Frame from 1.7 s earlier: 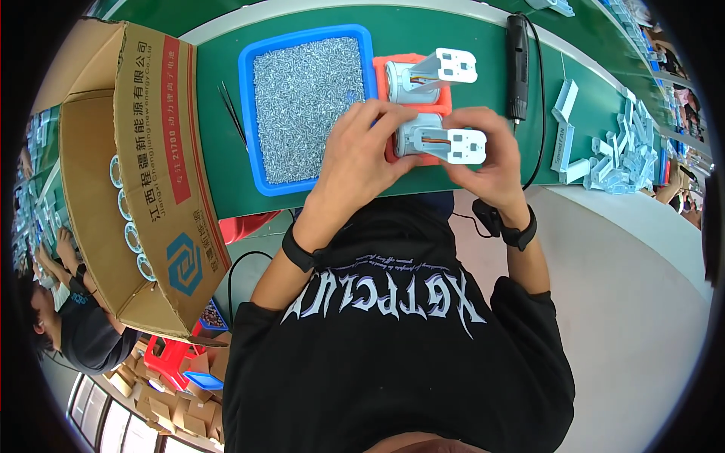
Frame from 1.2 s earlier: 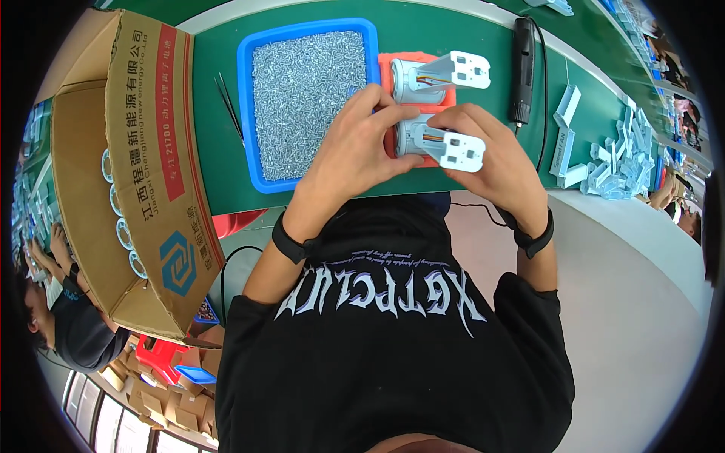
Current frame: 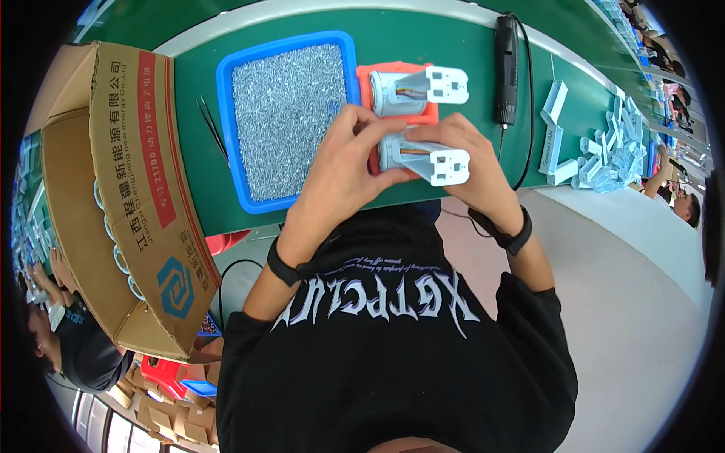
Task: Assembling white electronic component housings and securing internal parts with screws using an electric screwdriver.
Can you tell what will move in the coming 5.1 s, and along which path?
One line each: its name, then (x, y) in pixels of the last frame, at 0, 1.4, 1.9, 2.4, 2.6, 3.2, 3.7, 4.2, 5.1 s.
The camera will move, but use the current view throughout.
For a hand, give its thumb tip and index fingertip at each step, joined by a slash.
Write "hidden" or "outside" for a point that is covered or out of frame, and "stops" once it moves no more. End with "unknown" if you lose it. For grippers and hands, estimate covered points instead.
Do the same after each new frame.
black electric screwdriver: (506, 75) hidden (628, 215) (625, 214) (627, 224) (578, 220) (565, 215) (569, 212) (631, 214)
left hand: (400, 170)/(397, 128) (346, 158)/(349, 152) (411, 162)/(416, 149) (416, 159)/(427, 155) (411, 160)/(423, 154) (328, 155)/(330, 146) (370, 145)/(372, 137) (398, 151)/(400, 141) (398, 152)/(398, 142)

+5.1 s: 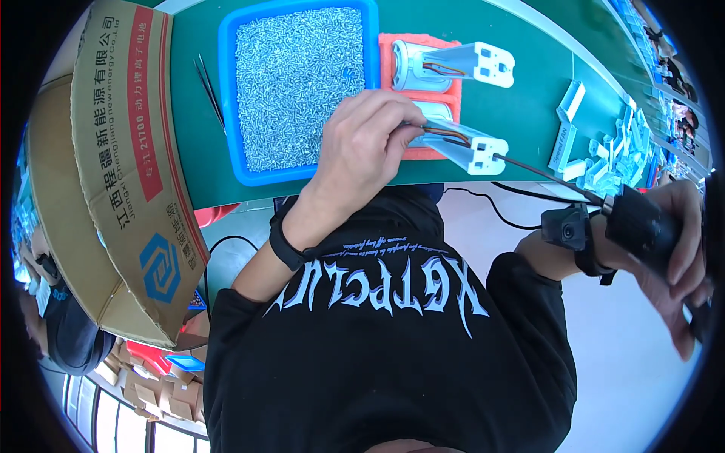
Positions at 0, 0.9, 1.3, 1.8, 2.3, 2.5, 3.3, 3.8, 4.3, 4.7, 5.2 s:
black electric screwdriver: (643, 229) (636, 198) (637, 198) (634, 203) (600, 207) (592, 205) (592, 182) (627, 215) (626, 208) (617, 205) (595, 212)
left hand: (412, 132)/(415, 121) (413, 133)/(413, 128) (417, 139)/(413, 133) (382, 114)/(374, 87) (338, 115)/(336, 111) (347, 111)/(347, 107) (409, 123)/(409, 112) (418, 136)/(429, 129) (420, 139)/(431, 132) (417, 141)/(423, 129) (349, 127)/(348, 119)

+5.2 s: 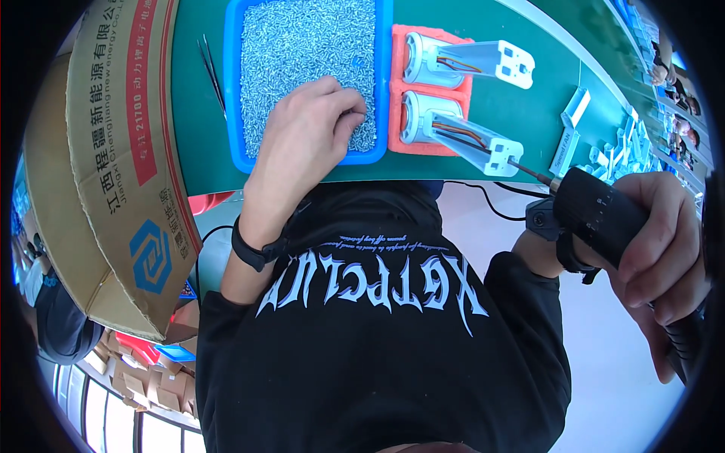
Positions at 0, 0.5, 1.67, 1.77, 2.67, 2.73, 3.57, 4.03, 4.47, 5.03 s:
black electric screwdriver: (605, 220) (602, 237) (684, 215) (689, 214) (675, 180) (675, 179) (668, 191) (633, 140) (629, 134) (628, 133)
left hand: (357, 118)/(356, 110) (422, 121)/(425, 112) (438, 68)/(443, 56) (446, 73)/(452, 61) (452, 76)/(458, 65) (453, 77)/(457, 68) (409, 61)/(403, 38) (343, 88)/(341, 83) (351, 100)/(350, 97) (394, 61)/(402, 52)

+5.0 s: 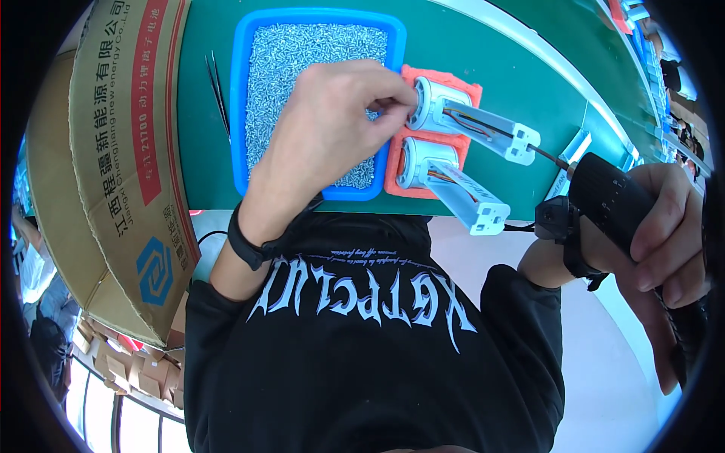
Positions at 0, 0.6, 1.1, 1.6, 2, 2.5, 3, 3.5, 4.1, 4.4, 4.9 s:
black electric screwdriver: (616, 206) (611, 194) (662, 233) (651, 196) (654, 203) (622, 211) (623, 201) (623, 196) (616, 182) (651, 188) (659, 211)
left hand: (399, 104)/(407, 95) (444, 118)/(456, 110) (430, 117)/(434, 107) (461, 125)/(474, 115) (462, 129)/(475, 114) (345, 128)/(344, 113) (351, 106)/(352, 104) (386, 99)/(388, 91) (436, 101)/(441, 86) (437, 98)/(444, 85) (436, 116)/(452, 106)
right hand: (660, 366)/(688, 303) (656, 351)/(672, 264) unknown

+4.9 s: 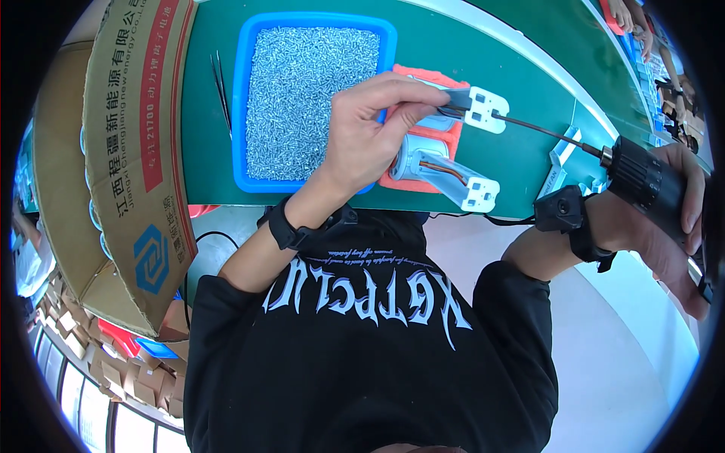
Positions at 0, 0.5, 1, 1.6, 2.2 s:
black electric screwdriver: (650, 186) (631, 191) (606, 191) (605, 197) (679, 242)
left hand: (428, 110)/(443, 100) (430, 108)/(448, 88) (429, 131)/(446, 95) (428, 130)/(447, 97) (424, 127)/(439, 91)

